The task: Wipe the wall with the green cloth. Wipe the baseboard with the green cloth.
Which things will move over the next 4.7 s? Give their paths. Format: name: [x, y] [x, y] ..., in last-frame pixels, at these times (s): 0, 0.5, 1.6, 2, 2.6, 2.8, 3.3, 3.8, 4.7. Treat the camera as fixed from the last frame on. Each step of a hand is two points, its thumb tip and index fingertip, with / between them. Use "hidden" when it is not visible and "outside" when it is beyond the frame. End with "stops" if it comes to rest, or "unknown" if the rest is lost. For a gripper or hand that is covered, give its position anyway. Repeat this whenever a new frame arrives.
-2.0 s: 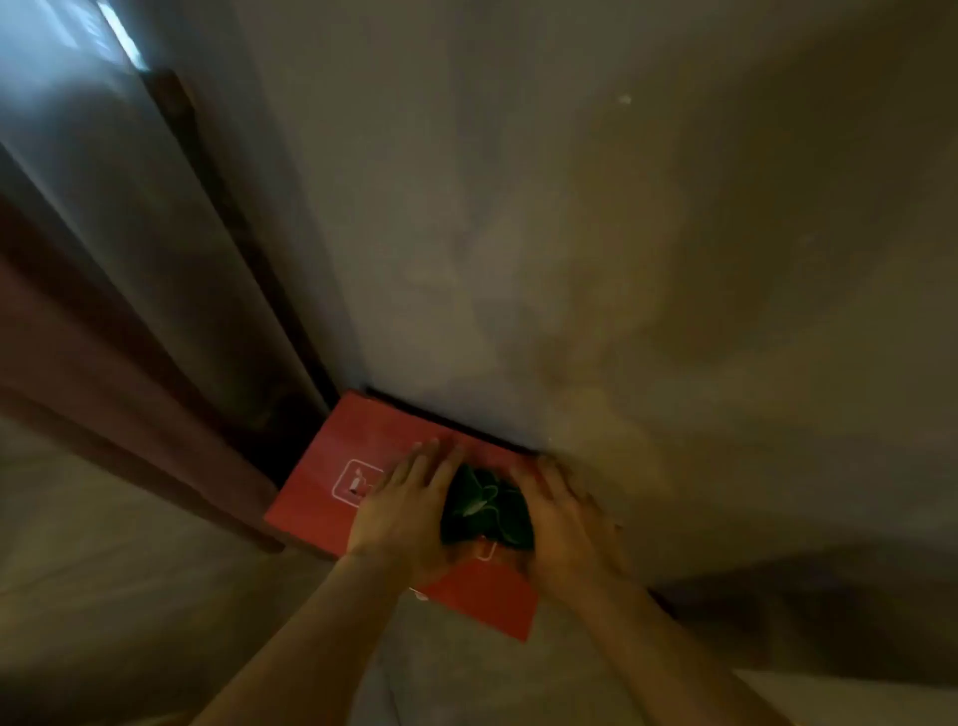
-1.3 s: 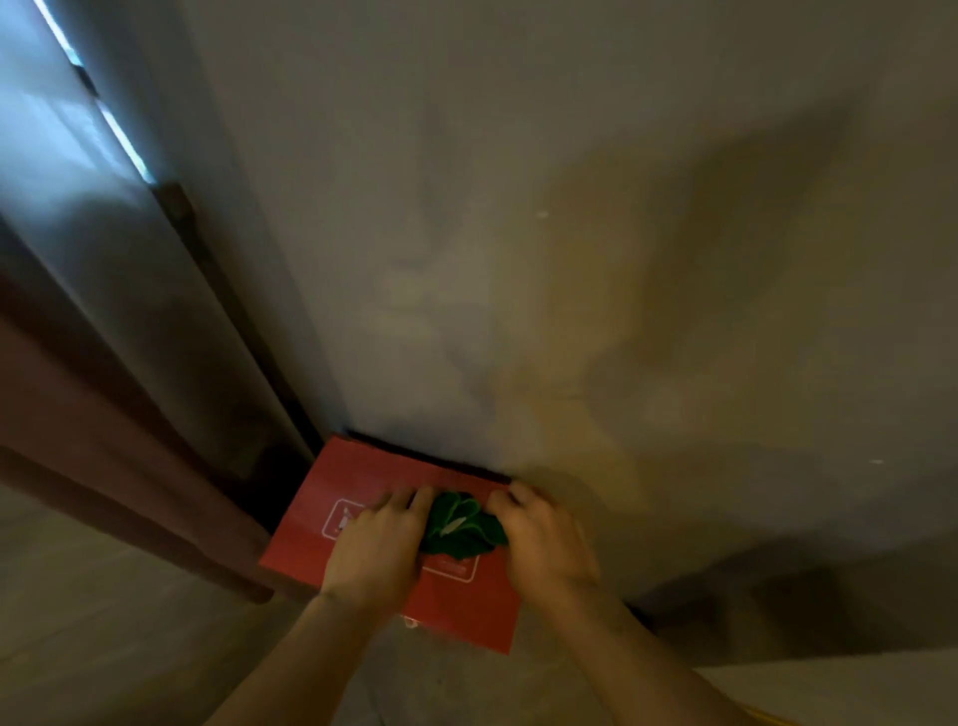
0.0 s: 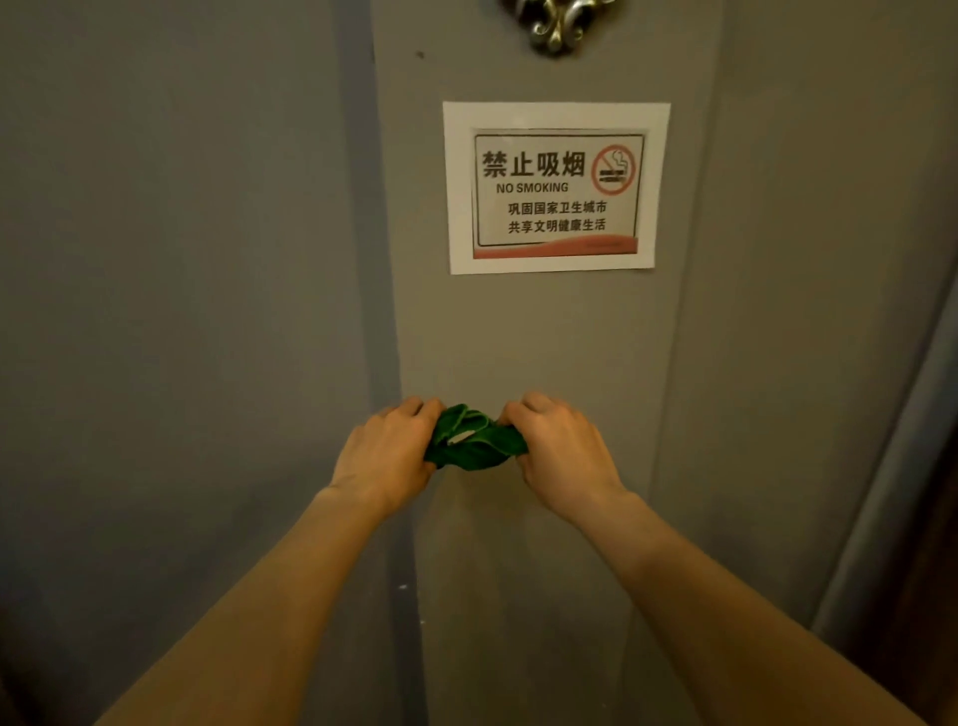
green cloth: [473, 439] [505, 454] [582, 583] [565, 651] outside outside outside outside outside
left hand: [443, 451]/[437, 420] [474, 465]/[471, 432] [560, 597]/[553, 564] [543, 666]/[537, 633] outside outside outside outside outside
right hand: [530, 442]/[505, 423] [561, 461]/[537, 443] [623, 583]/[599, 566] [603, 652]/[580, 634] outside outside outside outside outside

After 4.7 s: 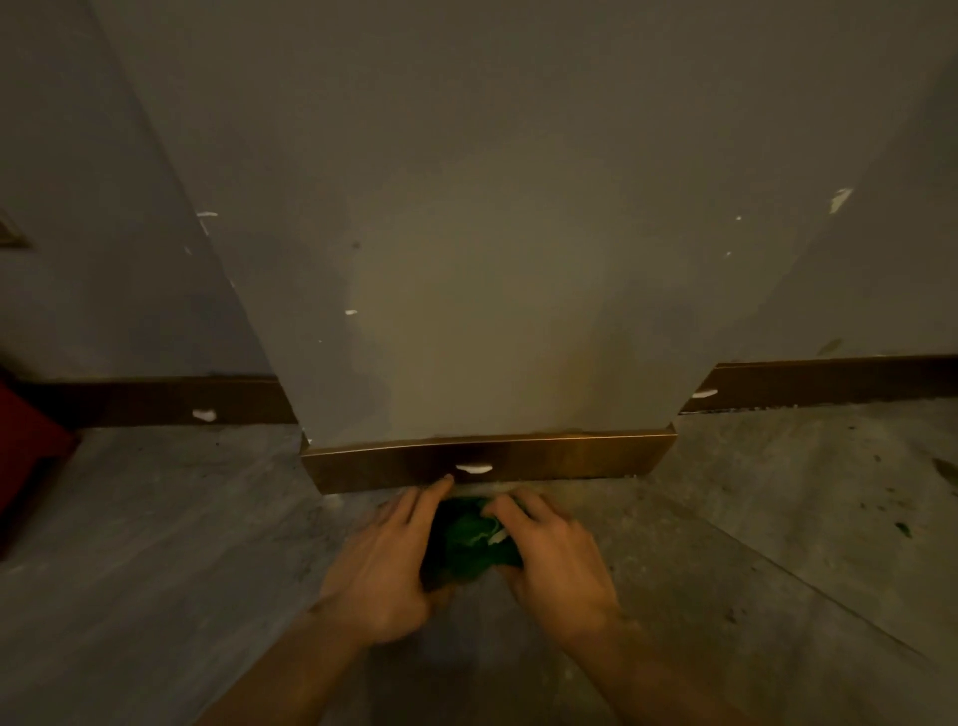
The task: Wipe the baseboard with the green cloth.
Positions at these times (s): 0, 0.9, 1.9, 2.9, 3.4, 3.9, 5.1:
green cloth: [469, 540] [444, 501] [442, 481] [634, 470] [619, 519] [593, 518] [857, 423]
left hand: [472, 584]/[450, 467] [469, 638]/[410, 546] [468, 640]/[409, 548] [472, 641]/[415, 550] [550, 580]/[504, 449] [583, 539]/[585, 455] [810, 429]/[821, 372]
right hand: [494, 558]/[480, 506] [459, 495]/[433, 475] [457, 513]/[435, 491] [670, 509]/[640, 473] [622, 522]/[613, 468] [604, 527]/[610, 483] [882, 437]/[883, 396]

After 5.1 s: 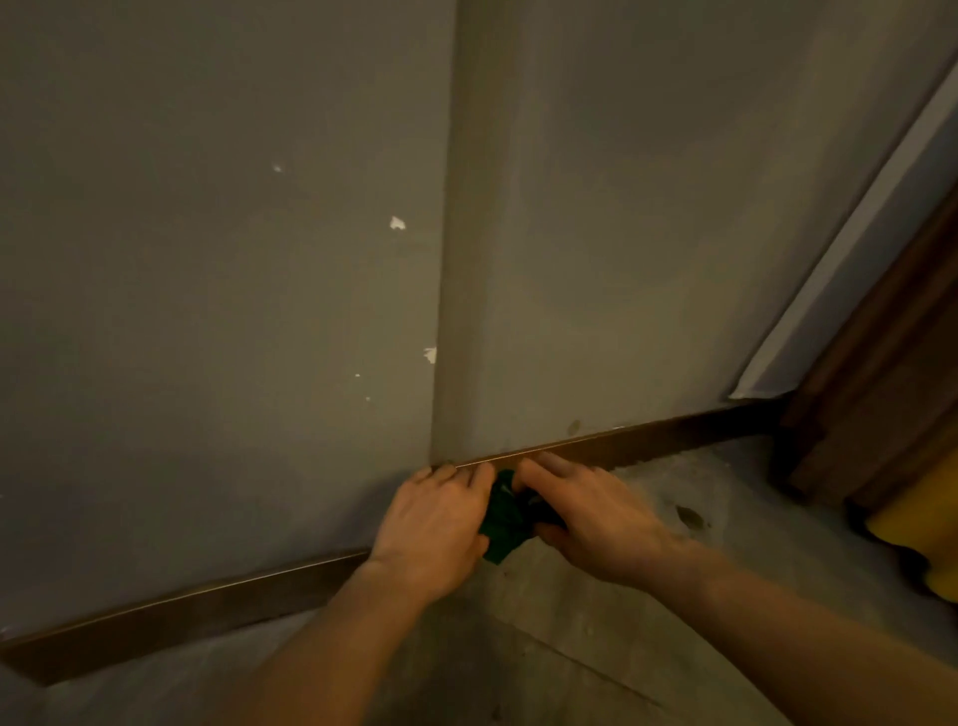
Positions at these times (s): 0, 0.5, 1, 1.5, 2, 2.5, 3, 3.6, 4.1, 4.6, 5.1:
green cloth: [510, 516] [528, 521] [553, 504] [490, 487] [468, 489] [479, 485] [512, 485] [560, 476] [591, 471] [553, 552] [531, 562]
left hand: [487, 525]/[487, 475] [515, 542]/[511, 492] [546, 578]/[487, 510] [538, 595]/[482, 545] [537, 596]/[484, 548] [534, 594]/[482, 541] [537, 593]/[484, 538] [536, 593]/[484, 538] [536, 595]/[484, 536] [577, 596]/[509, 508] [513, 584]/[515, 529]
right hand: [527, 525]/[515, 493] [547, 527]/[531, 503] [568, 513]/[557, 486] [511, 502]/[487, 501] [466, 518]/[457, 505] [486, 507]/[469, 501] [535, 497]/[511, 486] [589, 496]/[568, 480] [609, 512]/[584, 480] [554, 537]/[539, 512] [534, 569]/[525, 520]

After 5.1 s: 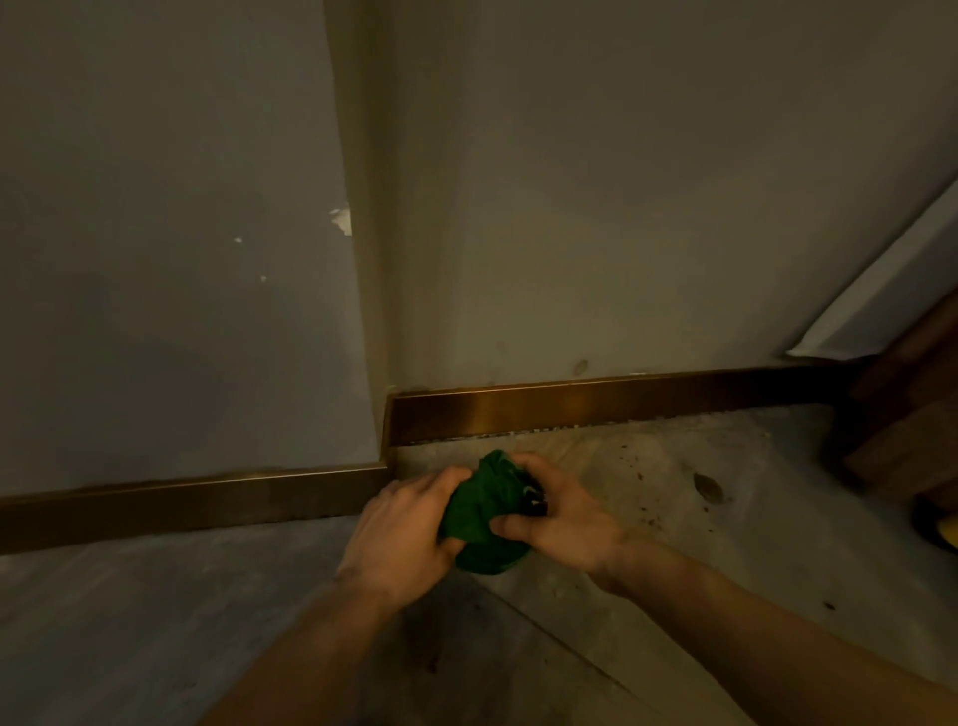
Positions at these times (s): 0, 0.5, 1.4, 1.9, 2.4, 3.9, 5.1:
green cloth: [488, 512] [484, 519] [285, 403] outside outside outside outside
left hand: [465, 534]/[476, 471] [454, 537]/[469, 477] [240, 430]/[259, 348] outside outside outside outside
right hand: [487, 521]/[488, 463] [476, 544]/[502, 495] [271, 438]/[317, 360] outside outside outside outside

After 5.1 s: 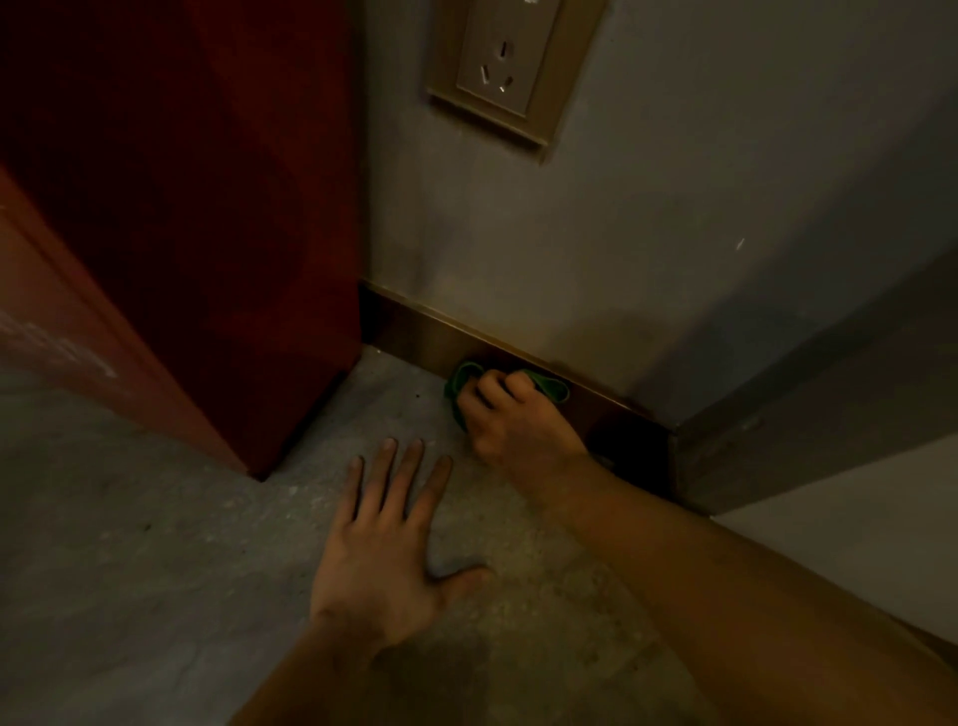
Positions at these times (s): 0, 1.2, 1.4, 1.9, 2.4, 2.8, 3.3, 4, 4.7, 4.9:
green cloth: [494, 386] [625, 435] [634, 439] [619, 482] [510, 553] [555, 589] [661, 692] hidden hidden hidden
left hand: [491, 565]/[447, 460] [487, 572]/[442, 457] [487, 573]/[444, 457] [490, 579]/[444, 448] [526, 614]/[512, 497] [540, 608]/[549, 541] [622, 702]/[634, 619] unknown
right hand: [488, 426]/[479, 402] [573, 468]/[563, 452] [584, 462]/[578, 453] [551, 502]/[537, 477] [518, 578]/[518, 494] [567, 631]/[559, 526] outside/[683, 622] unknown

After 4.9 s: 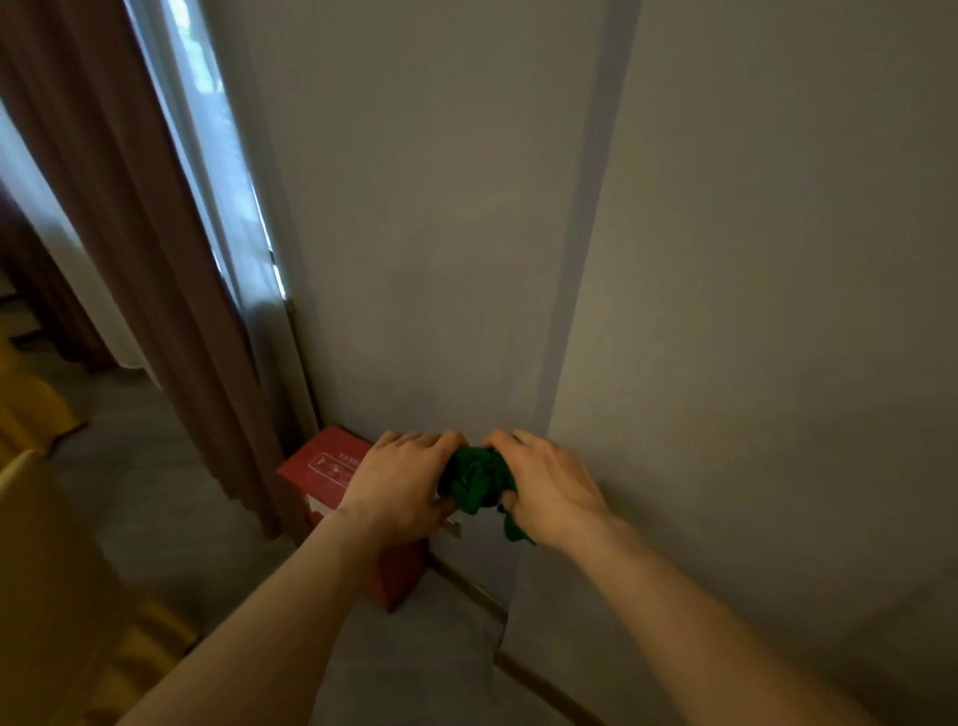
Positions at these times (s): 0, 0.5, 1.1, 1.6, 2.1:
green cloth: [477, 481] [369, 417] [311, 397] [360, 438] [361, 467]
left hand: [460, 500]/[462, 456] [355, 426]/[355, 387] [304, 408]/[306, 374] [352, 450]/[356, 421] [356, 477]/[356, 443]
right hand: [507, 490]/[487, 450] [393, 425]/[374, 385] [331, 404]/[317, 372] [375, 442]/[364, 420] [371, 472]/[367, 447]

